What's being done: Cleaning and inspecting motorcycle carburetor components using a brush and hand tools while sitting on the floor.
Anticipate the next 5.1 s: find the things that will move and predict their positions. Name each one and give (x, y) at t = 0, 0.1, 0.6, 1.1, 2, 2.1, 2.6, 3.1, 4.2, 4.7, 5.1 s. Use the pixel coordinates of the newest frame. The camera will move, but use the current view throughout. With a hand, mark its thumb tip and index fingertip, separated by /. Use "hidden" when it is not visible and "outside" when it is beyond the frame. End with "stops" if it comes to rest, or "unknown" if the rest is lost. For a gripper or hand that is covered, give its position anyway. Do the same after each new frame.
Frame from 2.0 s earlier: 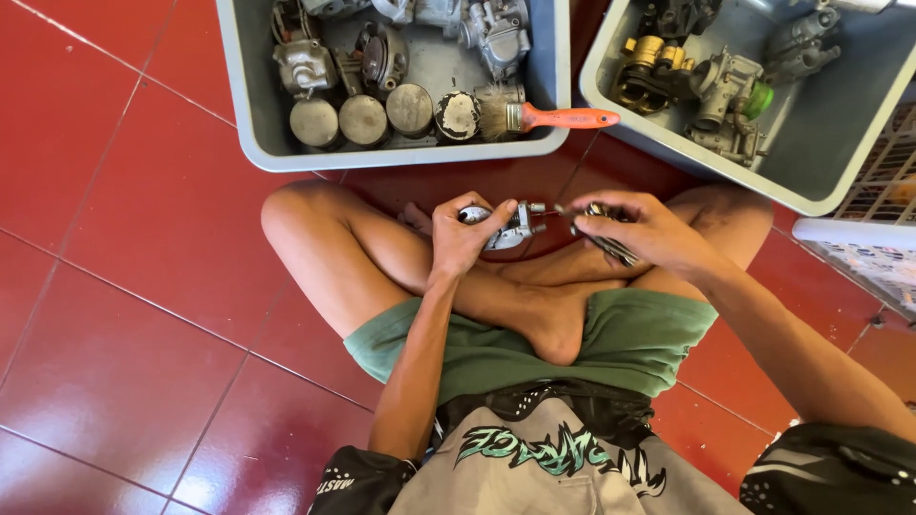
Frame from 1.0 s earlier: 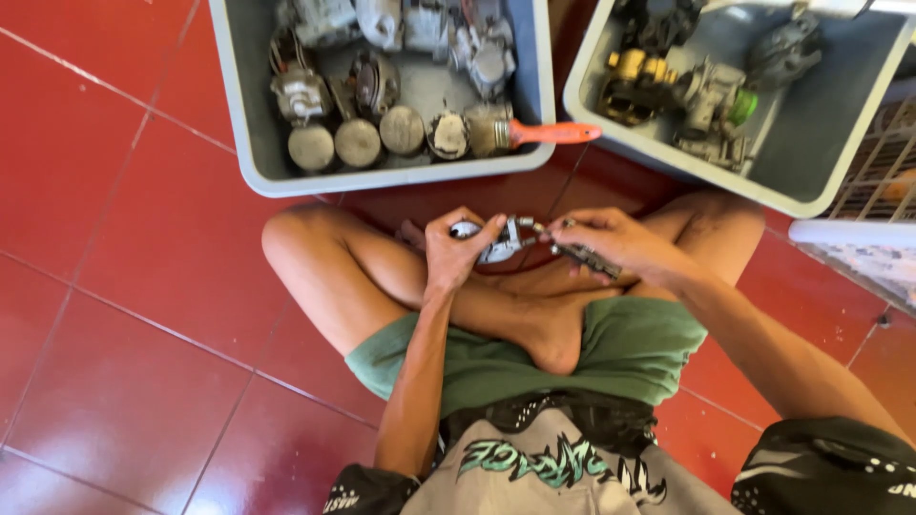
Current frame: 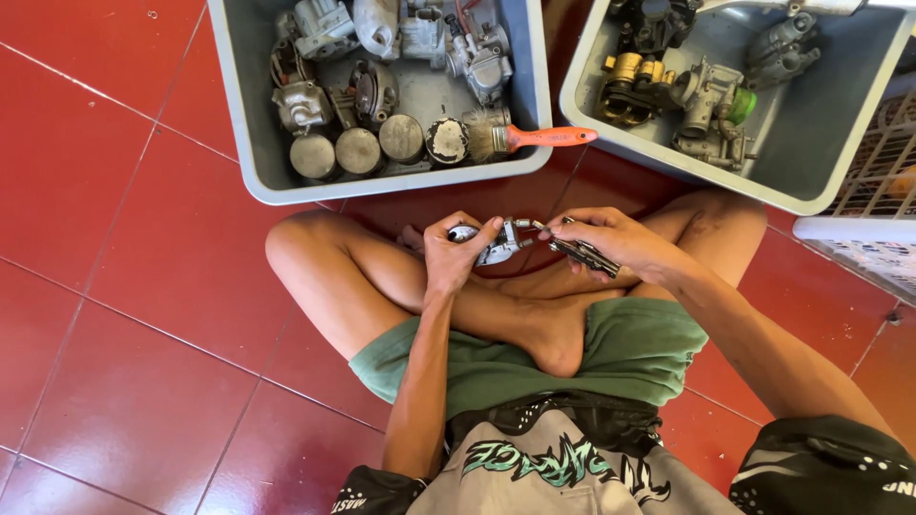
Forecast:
folding metal multi-tool: (582, 252) (583, 253) (597, 261) (587, 224) (589, 252) (587, 229) (578, 231) (591, 256) (585, 213) (599, 238) (584, 259)
left hand: (504, 224)/(489, 239) (505, 225)/(490, 240) (506, 243)/(489, 249) (498, 220)/(485, 238) (507, 231)/(491, 241) (509, 234)/(492, 244) (496, 216)/(482, 236) (504, 223)/(489, 239) stops
right hand: (558, 234)/(552, 242) (554, 235)/(548, 244) (563, 257)/(569, 267) (570, 219)/(541, 211) (562, 245)/(558, 249) (559, 245)/(559, 235) (578, 231)/(554, 225) (577, 233)/(559, 228) (563, 244)/(551, 231) (581, 239)/(568, 209) (574, 237)/(554, 233)

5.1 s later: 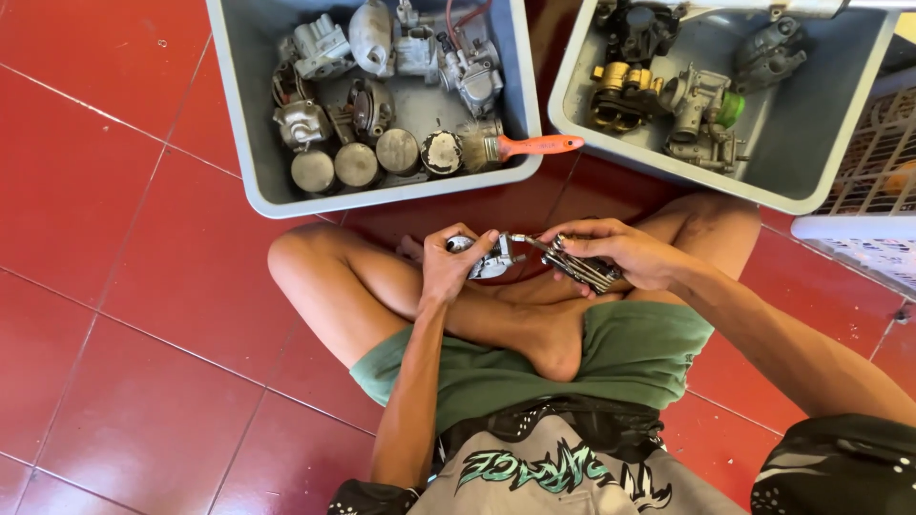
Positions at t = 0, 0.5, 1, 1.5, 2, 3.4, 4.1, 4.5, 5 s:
folding metal multi-tool: (580, 265) (579, 216) (584, 251) (582, 267) (589, 274) (584, 261) (581, 264) (594, 272) (573, 239)
right hand: (569, 243)/(550, 240) (560, 248)/(542, 230) (566, 244)/(553, 226) (569, 242)/(553, 241) (565, 247)/(551, 252) (565, 233)/(552, 228) (563, 237)/(550, 235) (563, 253)/(551, 245) (550, 239)/(536, 230)

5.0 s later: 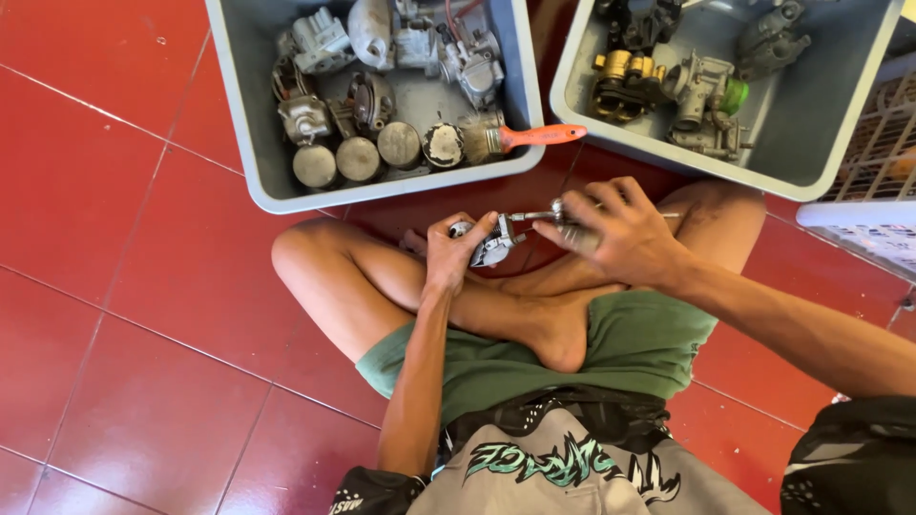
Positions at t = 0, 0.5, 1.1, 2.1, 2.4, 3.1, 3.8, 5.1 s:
small silver carburetor body: (490, 239) (490, 243) (493, 242) (495, 250) (495, 245) (492, 241) (493, 257) (496, 230)
folding metal multi-tool: (578, 226) (586, 251) (578, 226) (597, 256) (588, 216) (593, 242) (594, 258) (610, 237)
left hand: (496, 216)/(483, 235) (502, 220)/(488, 237) (502, 225)/(485, 241) (514, 236)/(494, 245) (496, 216)/(485, 245) (488, 208)/(482, 238) (501, 233)/(490, 251) (489, 194)/(486, 229)
right hand: (555, 226)/(541, 217) (568, 229)/(552, 225) (578, 243)/(553, 232) (573, 242)/(559, 236) (562, 249)/(547, 223) (573, 232)/(559, 214) (570, 262)/(559, 252) (598, 229)/(576, 210)

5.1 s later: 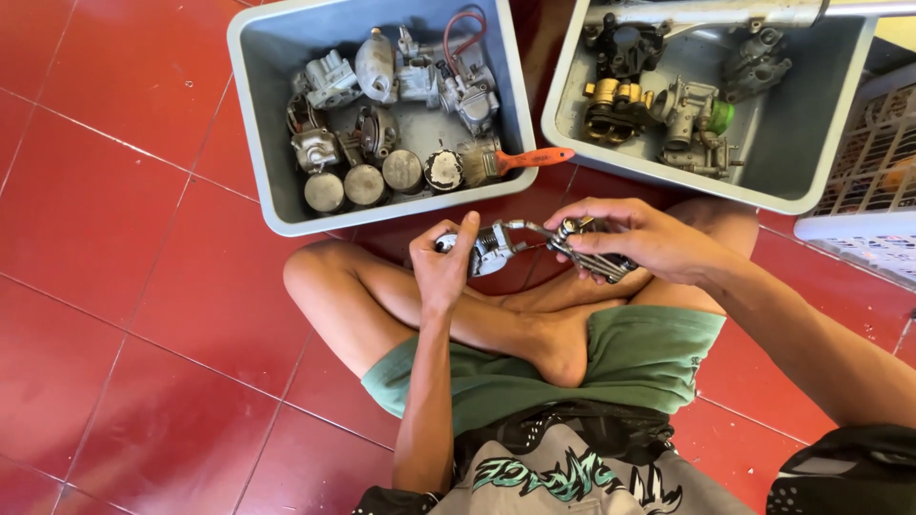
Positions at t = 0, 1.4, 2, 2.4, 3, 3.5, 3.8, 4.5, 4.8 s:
small silver carburetor body: (485, 249) (498, 269) (494, 266) (500, 269) (500, 278) (499, 281) (491, 285) (483, 266) (486, 254)
folding metal multi-tool: (591, 250) (621, 277) (614, 228) (626, 223) (621, 293) (622, 294) (617, 296) (608, 218) (545, 230)
left hand: (477, 216)/(475, 248) (493, 231)/(489, 266) (483, 231)/(479, 270) (485, 229)/(484, 269) (489, 242)/(489, 275) (488, 244)/(488, 276) (493, 252)/(484, 281) (467, 236)/(468, 269) (473, 224)/(471, 254)
right hand: (578, 243)/(558, 227) (604, 259)/(579, 245) (589, 253)/(565, 241) (597, 246)/(584, 238) (605, 271)/(577, 257) (608, 272)/(578, 262) (600, 288)/(576, 275) (576, 245)/(574, 192) (538, 253)/(538, 224)

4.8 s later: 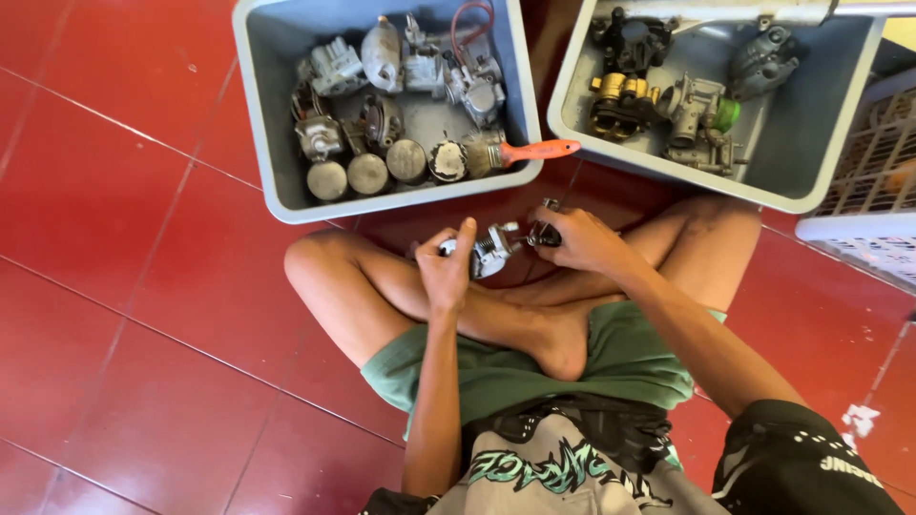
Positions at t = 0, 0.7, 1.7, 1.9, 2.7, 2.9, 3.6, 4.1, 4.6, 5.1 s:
folding metal multi-tool: (545, 229) (550, 212) (560, 203) stops
left hand: (473, 221)/(471, 252) (486, 218)/(484, 244) (494, 221)/(489, 246) stops
right hand: (537, 251)/(538, 223) (540, 225)/(546, 200) (524, 222)/(526, 234) (519, 229)/(522, 222) (527, 220)/(525, 234) (519, 231)/(521, 222) stops

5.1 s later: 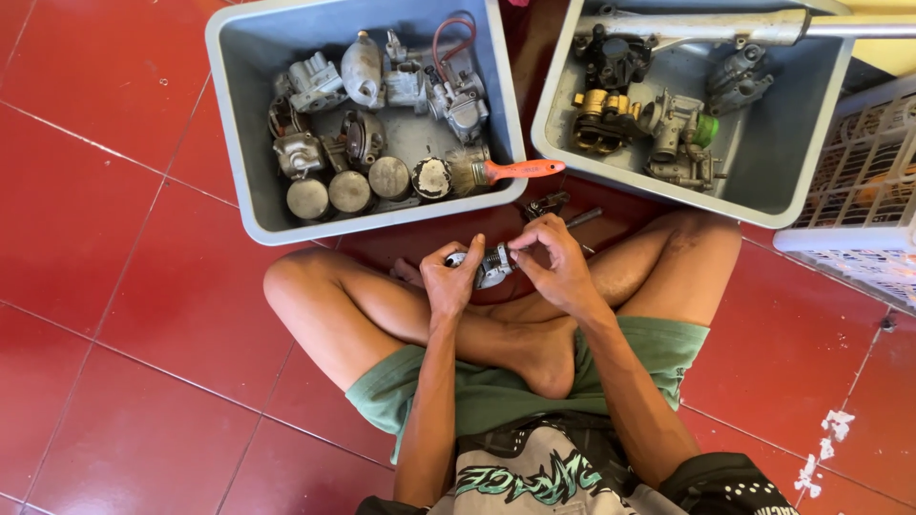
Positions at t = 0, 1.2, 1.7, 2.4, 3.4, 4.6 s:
small silver carburetor body: (488, 266) (474, 283) (464, 273) (459, 270) (489, 271) (490, 274)
left hand: (482, 239)/(478, 263) (464, 270)/(462, 275) (452, 262)/(453, 273) (448, 260)/(450, 271) (499, 261)/(487, 269) (498, 254)/(488, 268)
right hand: (508, 253)/(508, 247) (635, 164)/(631, 155) (615, 154)/(604, 144) (613, 175)/(597, 174) (540, 255)/(529, 252) (539, 261)/(534, 265)

